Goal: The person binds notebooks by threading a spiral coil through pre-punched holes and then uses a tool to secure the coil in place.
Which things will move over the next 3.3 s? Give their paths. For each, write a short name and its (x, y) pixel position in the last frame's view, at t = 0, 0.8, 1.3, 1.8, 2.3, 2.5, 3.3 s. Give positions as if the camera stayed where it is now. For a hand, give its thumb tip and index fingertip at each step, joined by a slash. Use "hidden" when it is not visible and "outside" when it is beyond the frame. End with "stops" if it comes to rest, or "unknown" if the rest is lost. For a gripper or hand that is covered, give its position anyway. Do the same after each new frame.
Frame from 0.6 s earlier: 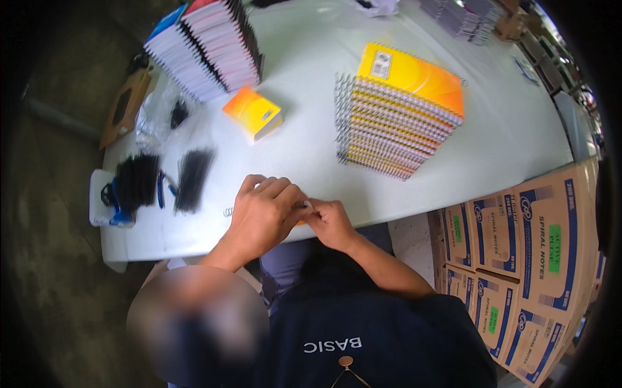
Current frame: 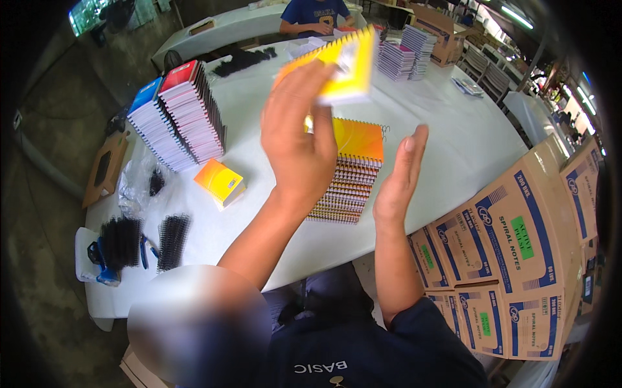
yellow-orange spiral-bound notebook: (328, 68) (338, 134) stops
yellow-orange unbound notebook: (218, 180) (218, 180) (262, 271) (288, 317) (240, 270) (238, 248) (256, 245)
left hand: (327, 101)/(325, 86) (241, 135)/(231, 128) (238, 271)/(246, 260) (286, 300)/(285, 295) (220, 272)/(223, 271) (215, 252)/(216, 249) (211, 247)/(203, 234)
right hand: (410, 139)/(418, 125) (397, 161)/(401, 146) (285, 250)/(267, 259) (292, 301)/(281, 301) (289, 256)/(260, 272) (276, 244)/(288, 210) (274, 249)/(267, 240)

